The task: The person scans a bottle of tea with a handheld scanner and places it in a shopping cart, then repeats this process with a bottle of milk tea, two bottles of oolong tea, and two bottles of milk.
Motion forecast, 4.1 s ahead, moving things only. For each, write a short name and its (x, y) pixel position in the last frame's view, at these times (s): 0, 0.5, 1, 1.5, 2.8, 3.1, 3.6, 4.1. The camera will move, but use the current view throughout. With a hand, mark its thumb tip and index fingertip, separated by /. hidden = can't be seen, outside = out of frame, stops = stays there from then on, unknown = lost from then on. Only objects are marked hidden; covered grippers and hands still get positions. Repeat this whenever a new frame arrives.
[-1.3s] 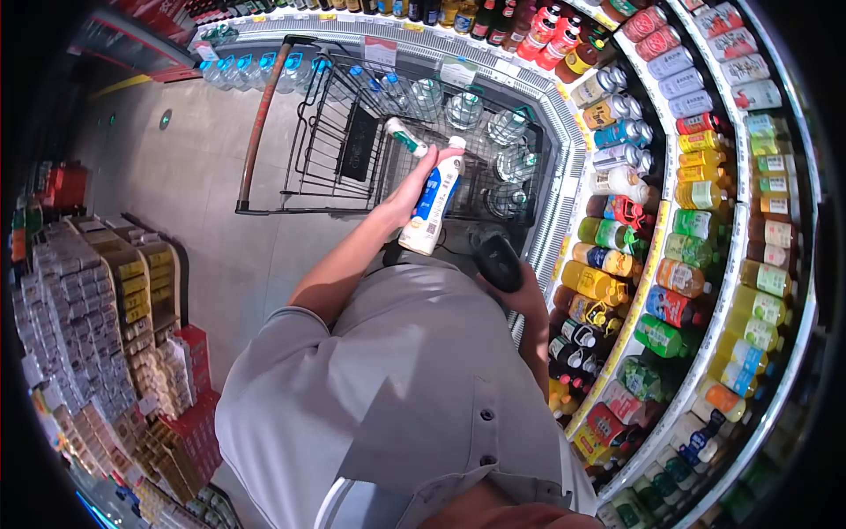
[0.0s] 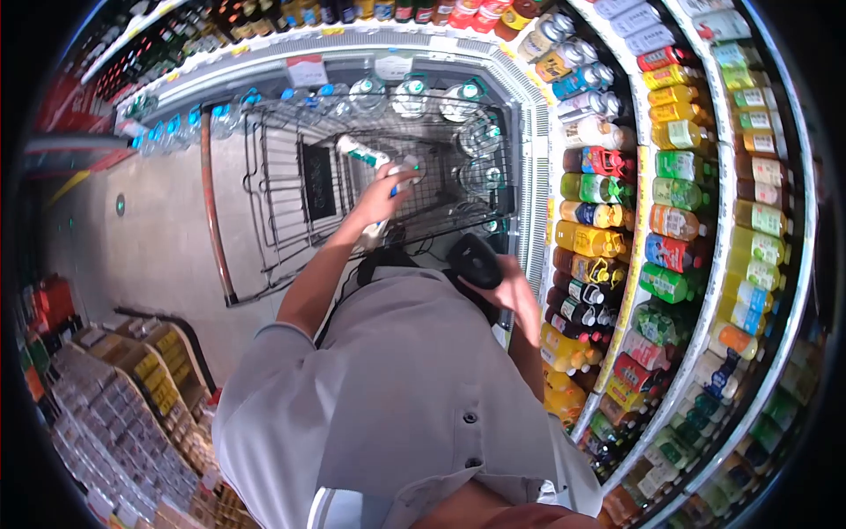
white-capped tea bottle with blue label: (385, 209) (381, 197) (378, 188) (375, 180) stops
gold-capped milk tea bottle: (715, 377) (715, 377) (715, 377) (715, 377) (715, 377) (715, 377) (718, 378) (683, 325)
black handheld scanner: (475, 262) (485, 293) (498, 318) (507, 316) (583, 355) (587, 355) (593, 366) (595, 342)
wire shopping cart: (364, 183) (363, 186) (391, 170) (402, 177) (676, 446) stops
left hand: (407, 195)/(416, 175) (411, 211)/(419, 209) (416, 223)/(417, 222) (420, 221)/(418, 221) (650, 322)/(652, 316) (698, 384)/(706, 381) (707, 394)/(718, 383) (695, 330)/(696, 324)
right hand: (467, 281)/(472, 271) (483, 317)/(491, 302) (488, 335)/(494, 320) (499, 339)/(504, 321) (574, 366)/(577, 355) (577, 366)/(581, 354) (584, 373)/(584, 365) (587, 350)/(590, 339)

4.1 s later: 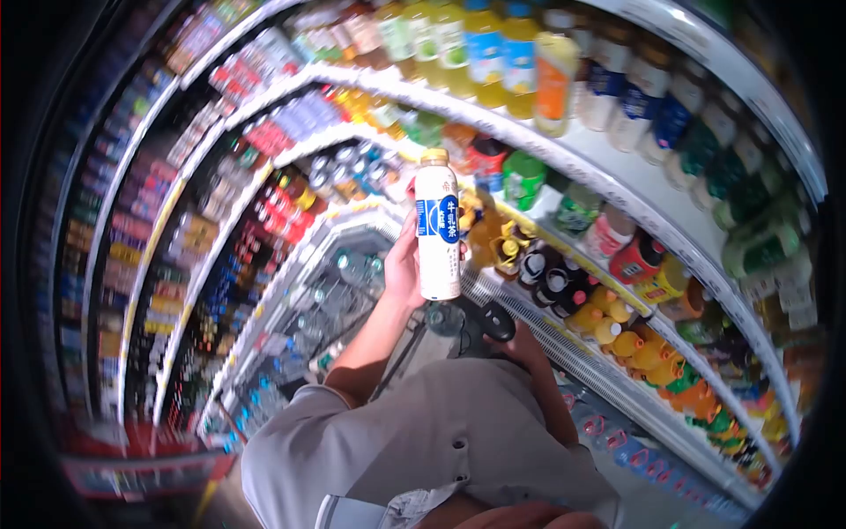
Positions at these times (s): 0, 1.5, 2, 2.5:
gold-capped milk tea bottle: (438, 225) (320, 374) (307, 370) (317, 375)
black handheld scanner: (496, 321) (342, 380) (338, 386) (331, 392)
left hand: (408, 224)/(437, 203) (311, 379)/(320, 365) (296, 371)/(308, 357) (299, 357)/(320, 358)
right hand: (485, 340)/(495, 323) (343, 395)/(344, 382) (339, 399)/(340, 387) (330, 402)/(335, 393)

